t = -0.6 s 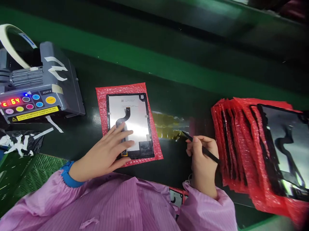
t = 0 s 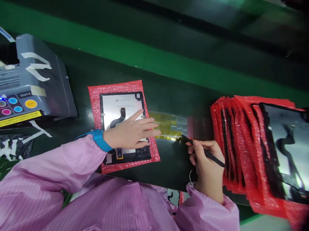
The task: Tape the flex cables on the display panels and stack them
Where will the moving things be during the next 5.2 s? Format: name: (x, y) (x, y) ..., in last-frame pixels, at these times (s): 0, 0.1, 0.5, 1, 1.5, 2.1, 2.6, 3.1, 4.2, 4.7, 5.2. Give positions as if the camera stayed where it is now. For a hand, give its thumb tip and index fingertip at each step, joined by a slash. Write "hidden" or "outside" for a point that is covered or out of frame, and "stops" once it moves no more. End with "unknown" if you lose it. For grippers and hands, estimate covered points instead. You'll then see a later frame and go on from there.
black tweezers: (205, 152) (204, 151) (205, 160) (147, 171) (145, 170) (146, 170) (145, 168) (145, 169) (146, 169) (146, 169) (148, 179)
white tape strip: hidden hidden (167, 114) (94, 145) (97, 173) (111, 165) (111, 165) (111, 166) (111, 166) (125, 177) (127, 182)
left hand: (148, 142)/(158, 134) (148, 142)/(159, 134) (150, 141)/(162, 124) (100, 167)/(105, 154) (104, 170)/(114, 161) (107, 169)/(118, 161) (106, 167)/(117, 159) (106, 168)/(118, 159) (106, 167)/(118, 160) (112, 171)/(119, 169) (116, 196)/(130, 194)
right hand: (192, 140)/(195, 146) (192, 140)/(194, 147) (196, 149)/(196, 158) (137, 163)/(140, 170) (134, 162)/(137, 168) (134, 162)/(138, 167) (134, 162)/(137, 166) (133, 161)/(136, 166) (134, 162)/(137, 167) (133, 161)/(137, 166) (126, 191)/(146, 193)

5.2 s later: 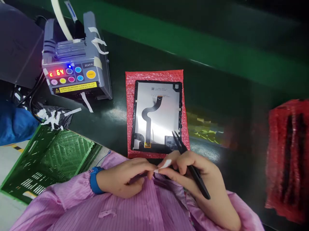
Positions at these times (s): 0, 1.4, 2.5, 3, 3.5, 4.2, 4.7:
black tweezers: (191, 167) hidden outside hidden hidden hidden (261, 158)
display panel on red bubble wrap: hidden hidden outside outside (308, 153) (155, 114) (153, 115)
white tape strip: (163, 166) (143, 114) (143, 114) (143, 114) hidden hidden hidden
white tape strip: (87, 102) (86, 104) (238, 134) outside (214, 119) (109, 102) hidden
left hand: (142, 178)/(159, 180) (76, 110)/(95, 114) (251, 193)/(234, 156) outside (246, 175)/(191, 132) (125, 118)/(115, 111) (140, 145)/(134, 145)

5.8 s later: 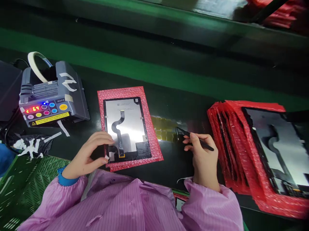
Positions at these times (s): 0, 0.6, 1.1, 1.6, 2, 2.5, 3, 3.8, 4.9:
black tweezers: (196, 139) (196, 144) (195, 138) (192, 138) (193, 143) (147, 164) (145, 165) (145, 165) hidden
left hand: (109, 160)/(115, 145) (114, 174)/(121, 144) (113, 174)/(120, 144) (113, 174)/(119, 145) (113, 174)/(119, 145) (115, 181)/(121, 152) (118, 175)/(125, 154) (118, 177)/(121, 158) (119, 181)/(120, 161)
right hand: (190, 134)/(191, 138) (194, 137)/(195, 143) (190, 133)/(195, 140) (185, 133)/(191, 139) (185, 138)/(191, 147) (142, 160)/(146, 168) (139, 160)/(144, 169) (139, 160)/(143, 168) unknown

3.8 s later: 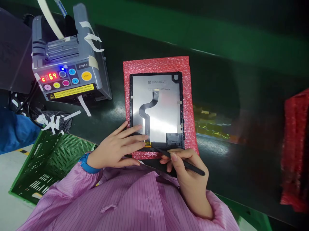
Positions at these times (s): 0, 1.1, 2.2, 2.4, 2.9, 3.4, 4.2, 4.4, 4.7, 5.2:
black tweezers: (179, 160) hidden (153, 90) (154, 89) (185, 90) hidden outside outside (271, 159) (261, 149)
display panel on red bubble wrap: outside outside outside outside outside outside outside (198, 110) (156, 109) (160, 110)
white tape strip: (84, 106) (84, 106) (139, 113) (139, 113) (141, 113) (141, 113) (141, 113) hidden hidden hidden
left hand: (142, 167)/(145, 147) (151, 177)/(149, 152) (137, 135)/(141, 127) (139, 132)/(142, 120) (145, 149)/(149, 142) outside outside (199, 164)/(176, 142) (149, 140)/(138, 124) (105, 125)/(103, 119)

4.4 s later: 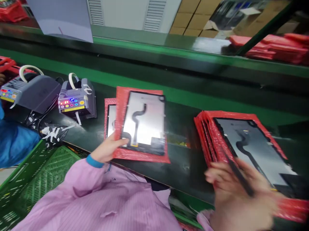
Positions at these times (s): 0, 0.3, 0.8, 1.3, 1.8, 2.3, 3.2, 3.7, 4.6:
black tweezers: (239, 175) (182, 148) (178, 144) (177, 144) (175, 143) (177, 143) (134, 145) (135, 144) (141, 127)
display panel on red bubble wrap: (143, 123) (124, 123) stops
white tape strip: (78, 118) (78, 118) (78, 118) (79, 115) (98, 120) (99, 121) (106, 141) (111, 143) (126, 127)
left hand: (132, 141)/(127, 136) (114, 136)/(113, 132) (91, 128)/(91, 128) (81, 118)/(79, 126) (113, 135)/(103, 127) (113, 136)/(104, 127) (108, 147)/(110, 137) (109, 147)/(113, 141) (107, 145)/(118, 140)
right hand: (275, 193)/(226, 162) (171, 142)/(172, 144) (166, 135)/(175, 142) (166, 135)/(175, 142) (164, 135)/(172, 141) (165, 134)/(174, 143) (122, 139)/(129, 146) (122, 139)/(129, 146) (121, 128)/(137, 130)

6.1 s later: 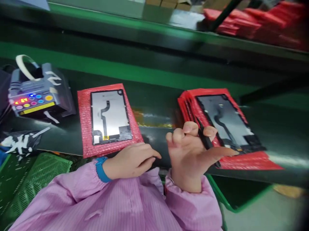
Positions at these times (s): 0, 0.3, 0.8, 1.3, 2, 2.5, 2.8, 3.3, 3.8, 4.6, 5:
black tweezers: (207, 141) (273, 169) outside (261, 171) (201, 147) (169, 135) (161, 127) (157, 116) (155, 115) (157, 117) (134, 137)
display panel on red bubble wrap: (228, 123) (228, 123) (228, 123) (228, 123) (183, 132) (109, 118) stops
left hand: (154, 158)/(161, 160) (177, 165)/(183, 170) (190, 167)/(195, 173) (192, 154)/(196, 159) (183, 150)/(172, 126) (99, 130)/(94, 117) (92, 129)/(83, 113) (97, 130)/(89, 112) unknown
right hand: (236, 138)/(201, 137) outside/(256, 162) outside/(304, 183) (241, 160)/(243, 169) unknown

